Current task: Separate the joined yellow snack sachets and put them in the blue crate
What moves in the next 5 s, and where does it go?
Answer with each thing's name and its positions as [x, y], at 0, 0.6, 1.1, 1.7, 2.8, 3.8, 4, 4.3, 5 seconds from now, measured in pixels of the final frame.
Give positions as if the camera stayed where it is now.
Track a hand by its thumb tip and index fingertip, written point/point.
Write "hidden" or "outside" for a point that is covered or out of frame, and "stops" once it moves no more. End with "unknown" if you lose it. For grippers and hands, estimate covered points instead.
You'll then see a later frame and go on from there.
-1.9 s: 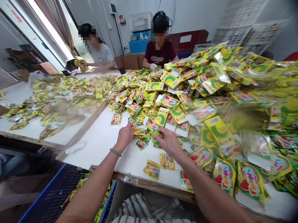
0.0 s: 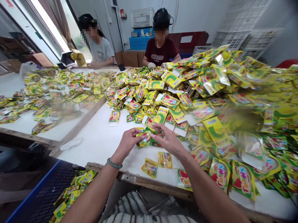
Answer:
yellow watermelon snack box: [151, 123] [152, 123] [153, 124] [149, 142] [148, 143] hidden hidden hidden hidden
bunch of small yellow-green sachets: [145, 138] [164, 127] [155, 135] [160, 130] hidden hidden hidden hidden hidden
bunch of small yellow-green sachets: hidden hidden hidden hidden hidden [137, 130] [137, 130] [141, 131] [147, 139]
left hand: [149, 137]/[143, 134] [153, 123]/[148, 127] [155, 119]/[150, 123] [155, 137]/[153, 135] [150, 138]/[153, 134] unknown
right hand: [151, 137]/[150, 130] [160, 128]/[162, 124] [151, 139]/[150, 136] [157, 131]/[157, 130] [154, 132]/[153, 132] [160, 127]/[158, 128] [155, 130]/[152, 126] [149, 136]/[145, 131] [153, 134]/[154, 139]

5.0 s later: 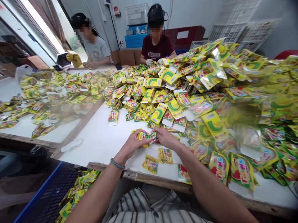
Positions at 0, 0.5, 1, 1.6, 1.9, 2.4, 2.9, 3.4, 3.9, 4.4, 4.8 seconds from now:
yellow watermelon snack box: [159, 113] [159, 113] [159, 113] [159, 113] [159, 113] [159, 113] [159, 111] [147, 135] [148, 140] [145, 139] [143, 145]
bunch of small yellow-green sachets: [147, 137] [142, 135] [145, 134] [154, 125] [156, 127] [157, 124] [177, 117] [162, 123] [156, 124] hidden hidden
left hand: [150, 137]/[146, 133] [148, 136]/[143, 131] [143, 129]/[144, 128] [148, 121]/[152, 118] [153, 127]/[150, 127] [158, 125]/[150, 124] [162, 115]/[159, 108] [151, 133]/[150, 129] [154, 137]/[152, 133] [150, 135]/[148, 130] [148, 135]/[149, 135]
right hand: [152, 131]/[154, 137] [146, 134]/[152, 138] [152, 128]/[153, 129] [158, 121]/[158, 125] [156, 123]/[160, 127] [158, 121]/[161, 125] [174, 115]/[176, 120] [162, 121]/[162, 122] [154, 128]/[158, 132] [150, 130]/[150, 126] [146, 136]/[146, 129]

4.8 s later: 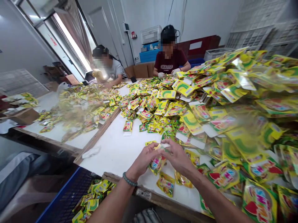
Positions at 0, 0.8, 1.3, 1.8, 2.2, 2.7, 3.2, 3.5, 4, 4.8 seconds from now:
yellow watermelon snack box: [128, 126] [128, 126] [128, 126] [128, 126] [129, 125] [138, 138] [129, 139] [134, 141] [159, 156] [158, 159]
bunch of small yellow-green sachets: hidden [156, 127] [150, 138] [161, 145] [168, 143] [169, 144] [168, 144] [168, 142] [170, 144] hidden
left hand: [163, 151]/[164, 149] [155, 131]/[152, 126] [153, 136]/[148, 132] [159, 143]/[156, 143] [130, 127]/[131, 123] [135, 141]/[139, 131] [129, 145]/[130, 134] [137, 142]/[133, 141] [165, 151]/[162, 148] [166, 153]/[165, 147]
right hand: [161, 151]/[160, 143] [161, 132]/[158, 126] [158, 145]/[152, 135] [160, 142]/[163, 148] [166, 142]/[168, 146] [167, 144]/[171, 148] [168, 143]/[172, 147] [168, 141]/[170, 144] [169, 144]/[168, 144] [162, 149]/[162, 153]

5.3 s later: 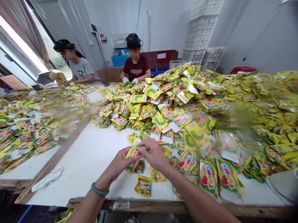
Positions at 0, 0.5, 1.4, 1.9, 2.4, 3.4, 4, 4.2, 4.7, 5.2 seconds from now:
yellow watermelon snack box: hidden hidden hidden hidden hidden hidden [148, 137] [149, 150] [151, 156] [147, 157]
small green sachet: [121, 154] [121, 154] [119, 155] [121, 157] [132, 155] hidden hidden hidden hidden hidden
small yellow sachets: [129, 157] [129, 157] [129, 157] [132, 151] [146, 150] [159, 143] [179, 129] [163, 137] [160, 141] hidden
right hand: [141, 146]/[139, 144] [163, 129]/[158, 124] [130, 160]/[132, 153] [134, 149]/[137, 150] [144, 148]/[144, 145] [157, 144]/[158, 143] [174, 129]/[174, 130] [163, 138]/[165, 139] [156, 142]/[157, 139] [154, 144]/[154, 146]

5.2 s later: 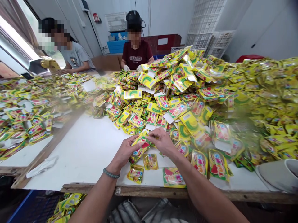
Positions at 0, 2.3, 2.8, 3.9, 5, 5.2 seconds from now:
yellow watermelon snack box: hidden [100, 119] [113, 149] [107, 151] [109, 148] [118, 152]
yellow watermelon snack box: hidden [92, 119] [108, 139] [104, 142] stops
bunch of small yellow-green sachets: hidden hidden [138, 132] [139, 136] [139, 138] [138, 133]
left hand: [144, 143]/[144, 136] [100, 121]/[95, 119] [103, 145]/[92, 137] [133, 142]/[130, 136] [111, 149]/[110, 143] [121, 149]/[120, 148]
right hand: [147, 135]/[148, 137] [145, 136]/[143, 137] [142, 138]/[140, 138] [143, 133]/[145, 133] [140, 137]/[142, 136] [140, 134]/[143, 132]

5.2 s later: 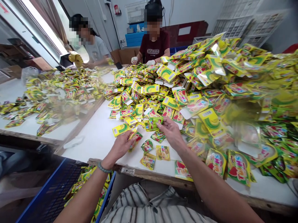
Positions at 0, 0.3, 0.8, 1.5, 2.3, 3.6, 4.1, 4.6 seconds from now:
yellow watermelon snack box: [134, 139] [143, 144] [145, 145] [141, 144] hidden hidden hidden hidden
yellow watermelon snack box: [121, 129] [121, 129] [121, 129] [121, 129] [121, 129] [139, 145] [138, 150] [129, 148]
bunch of small yellow-green sachets: [153, 124] [153, 131] [151, 135] hidden hidden hidden hidden hidden
small yellow sachets: hidden hidden hidden hidden [141, 126] [152, 135] [149, 138] [137, 135]
left hand: [136, 137]/[135, 137] [145, 140]/[146, 137] [148, 141]/[148, 136] [146, 139]/[146, 136] [103, 114]/[100, 112] [139, 138]/[140, 138] [142, 143]/[140, 138] [133, 140]/[131, 135]
right hand: [156, 125]/[158, 124] [155, 129]/[157, 130] [153, 135]/[154, 136] [147, 138]/[148, 132] [146, 126]/[146, 126] [156, 135]/[157, 135] [154, 137]/[154, 140] [147, 140]/[147, 139]

